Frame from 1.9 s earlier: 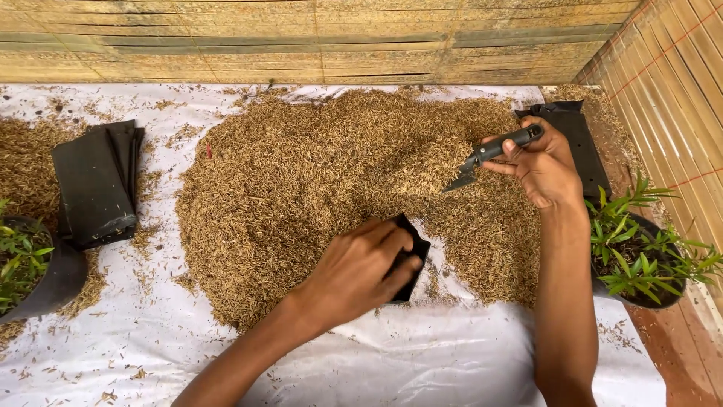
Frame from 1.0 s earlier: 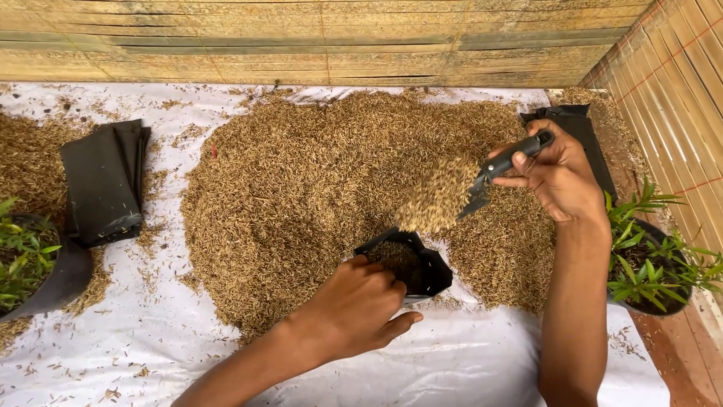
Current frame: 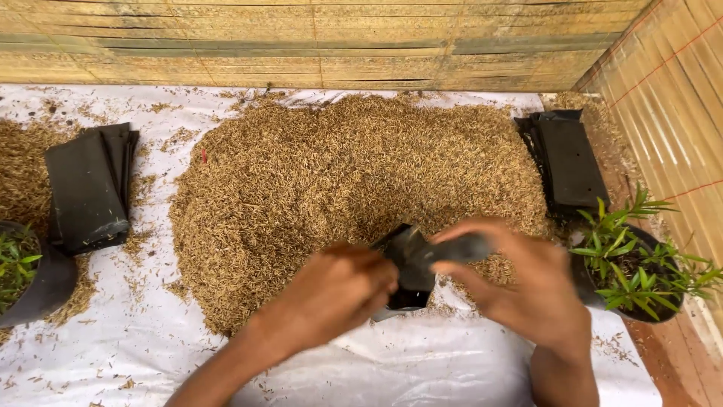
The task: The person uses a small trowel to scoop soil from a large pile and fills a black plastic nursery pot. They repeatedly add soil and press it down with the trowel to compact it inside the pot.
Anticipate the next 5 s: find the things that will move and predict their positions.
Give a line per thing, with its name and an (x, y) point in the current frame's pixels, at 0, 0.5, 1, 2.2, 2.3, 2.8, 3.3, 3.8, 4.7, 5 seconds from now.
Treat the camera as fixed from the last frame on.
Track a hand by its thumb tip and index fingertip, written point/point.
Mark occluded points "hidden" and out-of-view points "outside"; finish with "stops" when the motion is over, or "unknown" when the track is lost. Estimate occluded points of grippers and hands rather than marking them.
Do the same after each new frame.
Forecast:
small dark garden trowel: (434, 253) (419, 255) (423, 238) (429, 237) (425, 239) (435, 238) (418, 234) (426, 233) (413, 237) (410, 240)
left hand: (379, 284)/(385, 297) (358, 241)/(373, 245) (371, 233)/(381, 230) (473, 302)/(497, 335) (477, 298)/(494, 331) outside/(501, 405) (395, 232)/(382, 217) (371, 240)/(373, 245) (365, 233)/(369, 225) (362, 233)/(368, 226)
right hand: (434, 274)/(442, 241) (417, 274)/(422, 244) (412, 238)/(428, 227) (428, 238)/(440, 230) (426, 243)/(434, 229) (433, 238)/(449, 210) (408, 240)/(419, 230) (430, 237)/(443, 219) (421, 254)/(412, 224) (419, 262)/(406, 232)

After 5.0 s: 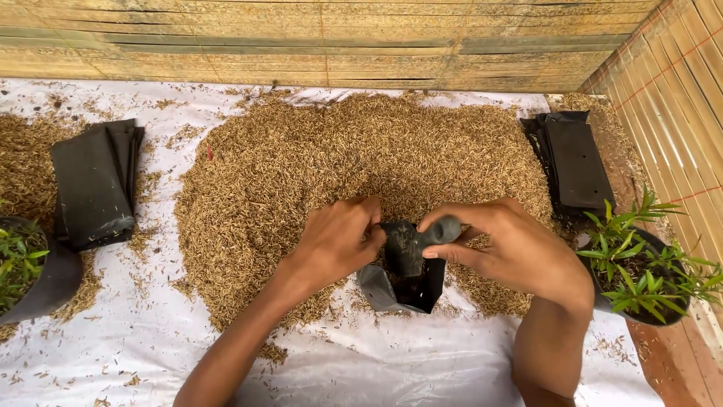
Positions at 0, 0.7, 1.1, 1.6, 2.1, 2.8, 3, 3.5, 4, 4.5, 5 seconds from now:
small dark garden trowel: (419, 241) (412, 236) (410, 238) (410, 238) (410, 236) (428, 231) (434, 239) (414, 256) (410, 257) (425, 269) (422, 256)
black plastic nursery pot: (401, 272) (403, 273) (400, 271) (401, 270) (400, 271) (404, 271) (412, 270) (401, 284) (400, 287) (393, 286) (398, 265)
left hand: (370, 233)/(375, 226) (362, 247)/(374, 227) (357, 242)/(374, 227) (359, 242)/(375, 222) (357, 238)/(376, 223) (360, 284)/(372, 241) (374, 282)/(394, 257) (358, 314)/(360, 327) (381, 313)/(372, 317) (394, 258)/(396, 241) (392, 214)/(401, 213)
right hand: (428, 263)/(416, 232) (422, 251)/(409, 227) (416, 257)/(405, 230) (408, 239)/(405, 220) (404, 236)/(402, 225) (451, 222)/(432, 207) (484, 238)/(434, 228) (458, 256)/(410, 244) (446, 252)/(407, 242) (436, 287)/(425, 257) (436, 275)/(424, 255)

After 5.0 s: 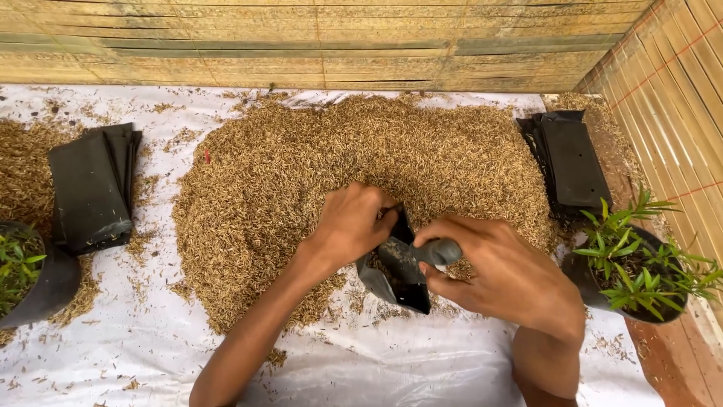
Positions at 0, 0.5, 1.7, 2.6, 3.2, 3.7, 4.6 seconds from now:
small dark garden trowel: (417, 256) (412, 277) (413, 254) (416, 238) (414, 237) (416, 236) (428, 223)
left hand: (388, 215)/(397, 213) (369, 239)/(398, 206) (351, 252)/(378, 219) (349, 250)/(367, 228) (359, 237)/(384, 214) (349, 232)/(381, 213) (348, 231)/(382, 209)
right hand: (432, 274)/(419, 255) (417, 297)/(411, 277) (415, 274)/(414, 250) (416, 255)/(424, 230) (417, 242)/(420, 224) (413, 246)/(416, 218) (423, 216)/(435, 204)

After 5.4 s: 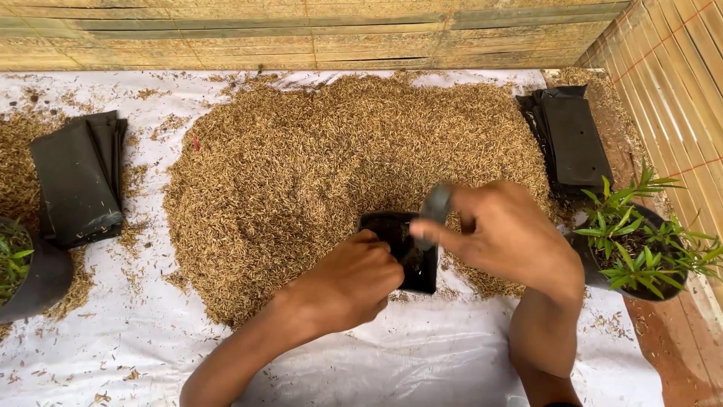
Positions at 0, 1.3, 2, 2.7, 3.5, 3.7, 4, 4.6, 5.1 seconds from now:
small dark garden trowel: (425, 228) (422, 224) (420, 227) (408, 223) (404, 210) (399, 218) (400, 215) (408, 213) (413, 229)
left hand: (373, 289)/(373, 298) (349, 278)/(382, 282) (374, 236)/(373, 192) (353, 225)/(372, 204) (354, 232)/(365, 201) (353, 231)/(365, 200) (356, 232)/(368, 202) (355, 228)/(369, 207) (368, 211)/(373, 210)
right hand: (414, 225)/(431, 232) (423, 222)/(419, 207) (429, 232)/(423, 216) (421, 234)/(410, 207) (401, 225)/(398, 200) (420, 228)/(398, 195) (413, 222)/(395, 189) (430, 218)/(408, 207) (421, 247)/(407, 225)

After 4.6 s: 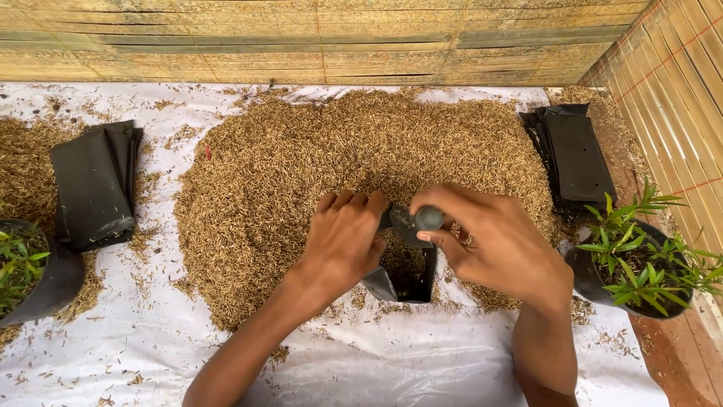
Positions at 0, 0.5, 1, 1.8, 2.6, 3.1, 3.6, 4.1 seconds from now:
small dark garden trowel: (413, 224) (419, 240) (427, 239) (402, 243) (425, 247) (434, 235) (419, 232) (528, 149)
left hand: (361, 238)/(375, 218) (374, 222)/(379, 221) (379, 236)/(378, 222) (356, 244)/(372, 229) (366, 239)/(371, 226) (374, 260)/(377, 235) (367, 308)/(373, 316) (366, 302)/(367, 317)
right hand: (435, 230)/(414, 219) (426, 257)/(412, 236) (431, 259)/(429, 233) (401, 263)/(398, 252) (425, 257)/(421, 241) (430, 229)/(437, 209) (417, 231)/(423, 220) (568, 110)/(565, 125)

